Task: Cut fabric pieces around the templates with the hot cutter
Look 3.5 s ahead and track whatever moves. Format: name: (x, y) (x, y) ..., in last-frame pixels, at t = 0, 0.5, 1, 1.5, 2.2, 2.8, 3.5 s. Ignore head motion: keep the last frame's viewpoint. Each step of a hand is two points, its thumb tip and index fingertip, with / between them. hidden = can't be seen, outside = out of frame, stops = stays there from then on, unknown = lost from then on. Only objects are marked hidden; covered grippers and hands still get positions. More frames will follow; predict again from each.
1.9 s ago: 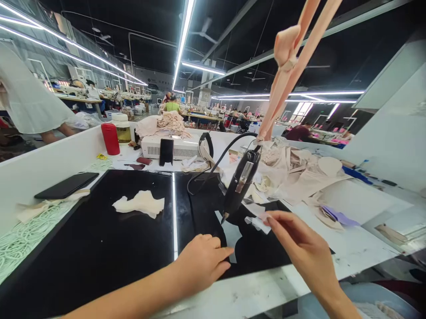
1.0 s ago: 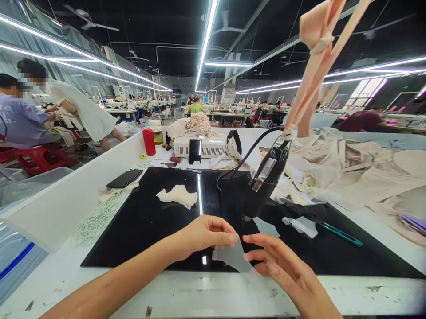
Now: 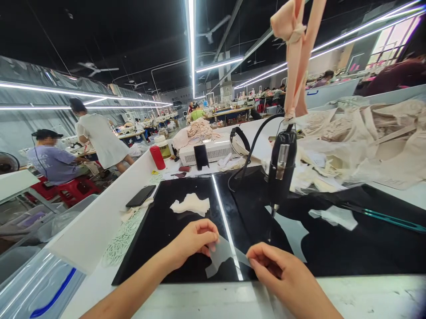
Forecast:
translucent grey curved fabric piece: (225, 257) (223, 257) (228, 262) (227, 246) stops
small sheer white fabric pieces: (336, 216) (336, 216) (336, 216) (336, 216) (336, 216) (333, 209) (346, 196)
left hand: (221, 237)/(216, 237) (221, 240)/(218, 242) (223, 241)/(220, 245) (221, 249)/(220, 256) (210, 241)/(211, 251) (210, 238)/(211, 249) (210, 234)/(211, 247)
right hand: (249, 259)/(250, 267) (247, 274)/(247, 282) (236, 250)/(234, 257) (241, 247)/(237, 250) (316, 226)/(313, 224) (334, 192)/(337, 194) (366, 168)/(371, 169)

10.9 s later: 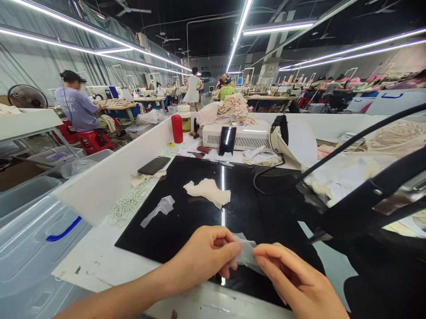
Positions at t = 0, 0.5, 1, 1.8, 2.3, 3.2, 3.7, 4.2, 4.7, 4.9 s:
black hot cutter: (376, 197) (376, 197) (376, 197) (376, 197) (376, 197) hidden hidden (338, 203) (309, 188) (305, 191)
translucent grey curved fabric piece: (245, 253) (244, 248) (241, 249) (240, 250) (240, 248) hidden hidden (260, 268) stops
left hand: (243, 247)/(239, 256) (229, 247)/(228, 251) (232, 248)/(236, 251) (232, 251)/(231, 256) (236, 250)/(238, 247) unknown
right hand: (256, 257)/(252, 254) (258, 253)/(244, 237) (255, 255)/(243, 240) stops

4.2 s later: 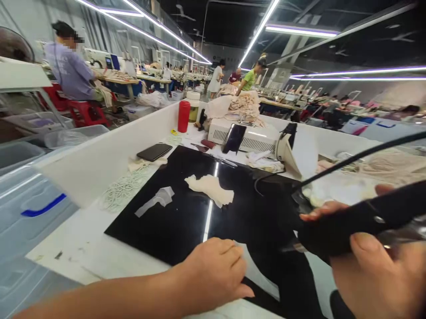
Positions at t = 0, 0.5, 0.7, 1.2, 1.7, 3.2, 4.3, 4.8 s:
black hot cutter: (366, 226) (345, 207) (339, 208) (343, 209) (340, 207) outside outside outside
translucent grey curved fabric piece: (253, 270) (253, 270) (253, 270) (253, 270) (253, 270) (242, 265) (228, 251) (228, 251)
left hand: (256, 297)/(238, 265) (255, 299)/(239, 266) (255, 297)/(239, 266) (253, 296)/(239, 267) (253, 299)/(239, 268) (247, 295)/(247, 267) outside/(269, 285) outside/(273, 285)
right hand: (343, 221)/(371, 187) (309, 208)/(316, 193) (304, 211)/(309, 196) (303, 209)/(312, 196) (304, 211)/(307, 195) (387, 282)/(381, 249) (395, 272)/(391, 245) (384, 272)/(383, 244)

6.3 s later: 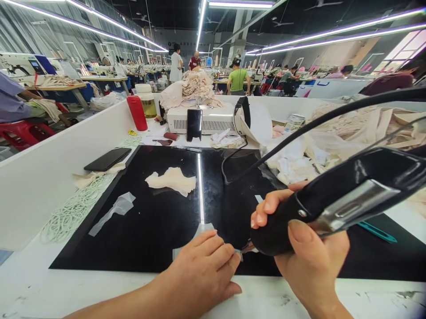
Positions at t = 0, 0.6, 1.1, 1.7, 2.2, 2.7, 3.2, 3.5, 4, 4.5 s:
black hot cutter: (336, 204) (345, 214) (281, 215) (223, 205) (224, 201) (219, 202) (208, 198) (204, 203) (201, 203) (219, 198)
left hand: (245, 292)/(241, 256) (244, 292)/(242, 257) (182, 257)/(187, 238) (179, 251)/(179, 252) (172, 249)/(176, 245) (167, 260)/(177, 252) (170, 270)/(179, 260) (172, 274)/(180, 263) (165, 257)/(171, 257) (167, 262)/(177, 256)
right hand: (289, 216)/(295, 192) (294, 220)/(296, 198) (261, 219)/(266, 187) (196, 211)/(214, 184) (196, 213)/(210, 187) (194, 213)/(210, 187) (179, 210)/(197, 184) (175, 211)/(194, 185) (176, 210)/(196, 185) (191, 201)/(211, 178)

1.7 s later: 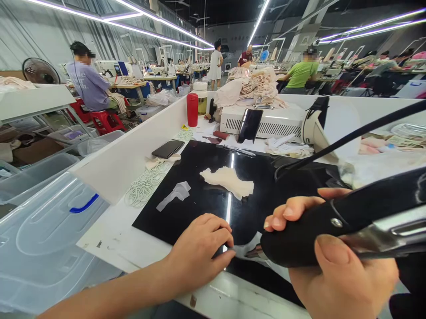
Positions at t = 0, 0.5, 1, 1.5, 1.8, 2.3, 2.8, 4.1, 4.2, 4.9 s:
black hot cutter: (349, 226) (346, 221) (336, 221) (331, 213) (329, 217) (319, 216) (345, 217) (366, 202) (364, 202) (350, 218)
left hand: (230, 250)/(231, 250) (223, 245)/(230, 243) (221, 255)/(230, 251) (225, 265)/(233, 259) (227, 269)/(235, 262) (221, 250)/(225, 252) (220, 256)/(229, 254) (233, 268)/(261, 242) (233, 269)/(261, 241) (230, 271)/(262, 245)
right hand: (307, 222)/(318, 196) (297, 224)/(309, 198) (296, 223)/(308, 198) (286, 216)/(297, 191) (283, 215)/(296, 192) (284, 214)/(297, 192) (298, 209)/(317, 188) (307, 202)/(326, 186) (305, 202)/(324, 185) (300, 212)/(313, 193)

